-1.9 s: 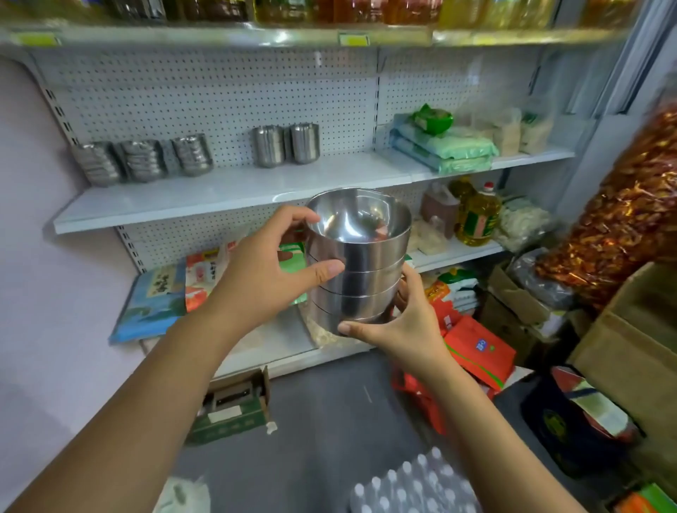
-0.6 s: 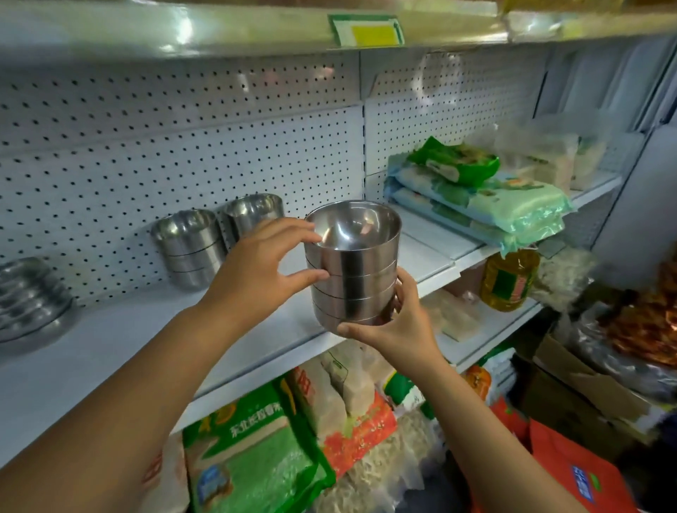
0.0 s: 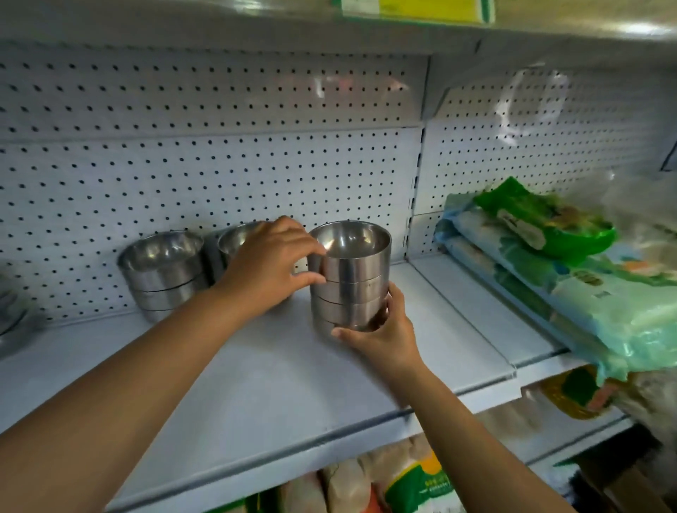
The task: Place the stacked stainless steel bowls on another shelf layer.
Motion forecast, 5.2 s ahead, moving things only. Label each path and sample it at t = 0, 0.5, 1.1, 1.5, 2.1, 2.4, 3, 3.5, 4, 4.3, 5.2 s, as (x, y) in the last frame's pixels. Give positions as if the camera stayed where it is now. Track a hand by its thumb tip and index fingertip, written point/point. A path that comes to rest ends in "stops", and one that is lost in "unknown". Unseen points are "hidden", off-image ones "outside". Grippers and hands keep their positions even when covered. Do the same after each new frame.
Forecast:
stack of straight-sided steel bowls: (349, 275) (336, 247) (335, 240) (334, 244) (334, 244) hidden hidden hidden hidden hidden hidden
left hand: (320, 285)/(320, 254) (309, 249)/(312, 225) (310, 251)/(315, 212) (291, 295)/(278, 254) outside/(21, 473) outside unknown
right hand: (333, 336)/(374, 278) (323, 297)/(350, 256) (328, 290)/(354, 247) (338, 312)/(358, 262) (159, 463)/(179, 375) outside unknown

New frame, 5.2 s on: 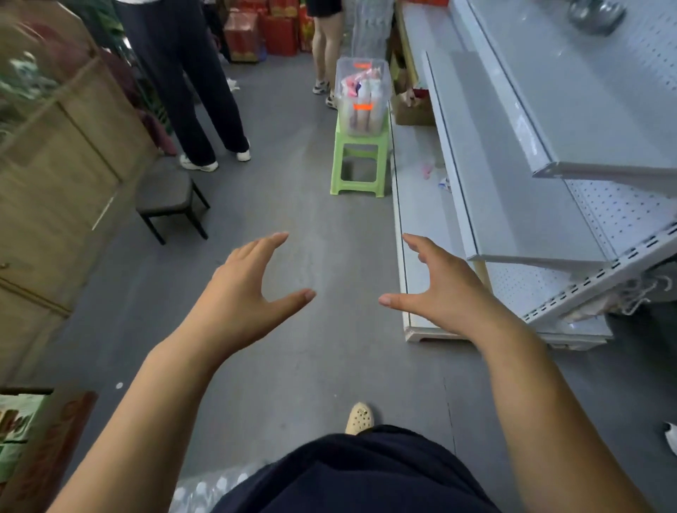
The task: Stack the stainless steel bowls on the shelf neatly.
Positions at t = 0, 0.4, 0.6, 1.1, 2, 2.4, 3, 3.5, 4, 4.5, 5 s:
shallow steel bowl: (596, 15) (596, 15) (596, 15) (596, 15) (596, 15) (596, 15) (596, 15) (596, 15) (591, 12) outside outside
left hand: (312, 291)/(286, 229) (328, 199)/(307, 164) (334, 146)/(319, 116) (363, 59)/(367, 33) outside outside outside outside outside outside outside
right hand: (380, 299)/(402, 232) (376, 208)/(389, 166) (374, 163)/(393, 129) (383, 89)/(417, 68) (484, 8)/outside (509, 0)/outside (527, 10)/(565, 6) (549, 5)/(587, 5) (566, 3)/(585, 11) outside outside

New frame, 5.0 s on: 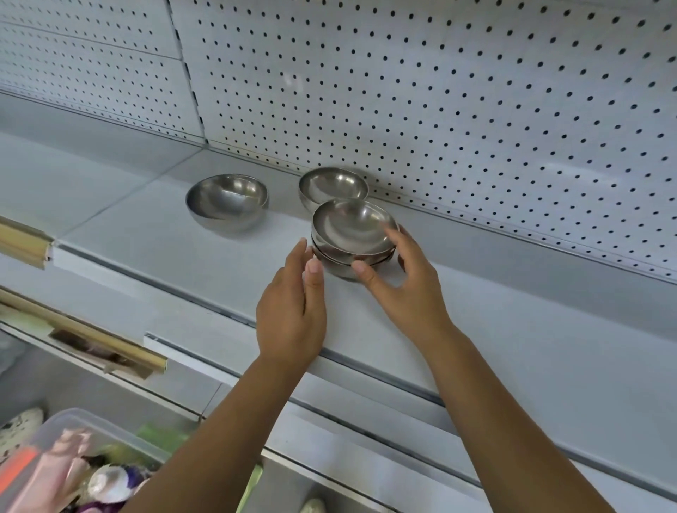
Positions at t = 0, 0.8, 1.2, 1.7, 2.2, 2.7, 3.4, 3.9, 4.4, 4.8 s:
shallow steel bowl: (350, 257) (394, 246) (395, 244) (396, 247) (397, 247) (379, 255) (365, 259) stops
shallow steel bowl: (354, 232) (396, 226) (399, 226) (398, 230) (398, 234) (381, 240) (366, 242) (366, 245) stops
shallow steel bowl: (332, 187) (332, 187) (331, 193) (383, 179) (401, 214) (385, 218) (369, 219) (368, 225) (368, 231) (366, 232)
shallow steel bowl: (227, 202) (227, 202) (227, 202) (227, 202) (227, 202) (227, 202) (232, 203) (353, 172) (372, 204) (371, 204)
left hand: (313, 259)/(308, 238) (325, 212)/(312, 188) (322, 210)/(312, 202) (353, 200)/(348, 182) (378, 224)/(371, 210) (314, 214)/(299, 194) (247, 221)/(229, 220) (331, 197)/(322, 186) (355, 223)/(347, 209) (332, 192)/(316, 171)
right hand: (356, 264)/(379, 223) (383, 252)/(424, 210) (383, 256)/(426, 208) (384, 257)/(447, 209) (382, 257)/(443, 210) (370, 263)/(414, 214) (362, 267)/(400, 215) (362, 267)/(403, 212) (362, 268)/(407, 211) (355, 275)/(401, 219)

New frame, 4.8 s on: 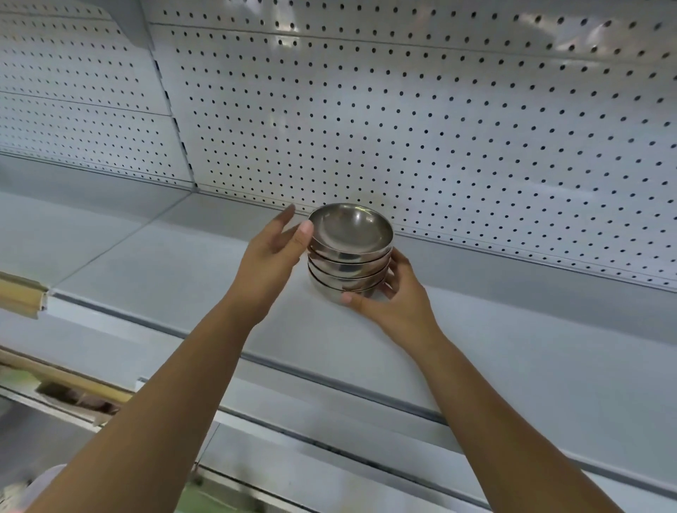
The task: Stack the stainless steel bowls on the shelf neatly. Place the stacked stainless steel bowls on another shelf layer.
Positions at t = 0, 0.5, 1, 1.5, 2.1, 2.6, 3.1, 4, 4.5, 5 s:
shallow steel bowl: (347, 287) (354, 301) (577, 400) outside hidden hidden hidden hidden hidden hidden
shallow steel bowl: (348, 274) (355, 288) (581, 385) outside hidden hidden hidden hidden hidden hidden
shallow steel bowl: (349, 259) (356, 272) (583, 362) outside hidden hidden hidden hidden hidden hidden
shallow steel bowl: (350, 233) (358, 244) (611, 330) hidden hidden hidden hidden hidden hidden hidden
left hand: (312, 225)/(297, 207) (324, 239)/(331, 227) (569, 324)/(551, 294) unknown
right hand: (340, 300)/(379, 244) (352, 314)/(381, 259) (565, 419)/(620, 344) outside unknown

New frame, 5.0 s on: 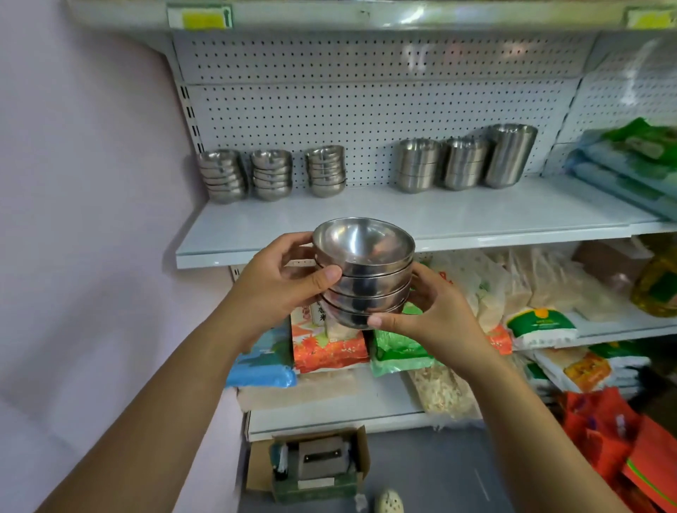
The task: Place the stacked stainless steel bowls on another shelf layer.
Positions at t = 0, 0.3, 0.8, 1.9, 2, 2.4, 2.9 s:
shallow steel bowl: (363, 315) (374, 233) (382, 210) (376, 202) (375, 198) (373, 186) (374, 183)
shallow steel bowl: (363, 299) (374, 223) (381, 203) (376, 195) (375, 192) (373, 180) (374, 177)
shallow steel bowl: (363, 279) (374, 209) (381, 194) (376, 188) (374, 185) (372, 173) (373, 170)
shallow steel bowl: (363, 246) (374, 187) (380, 179) (375, 176) (373, 172) (372, 162) (373, 160)
left hand: (343, 271)/(324, 238) (357, 202)/(344, 182) (370, 190)/(358, 175) (343, 206)/(329, 209) (343, 207)/(328, 211) (339, 215)/(327, 214) (339, 213)/(327, 215)
right hand: (369, 322)/(384, 270) (381, 240)/(391, 207) (386, 217)/(394, 192) (371, 206)/(389, 179) (368, 201)/(387, 177) (364, 188)/(385, 171) (364, 184)/(386, 171)

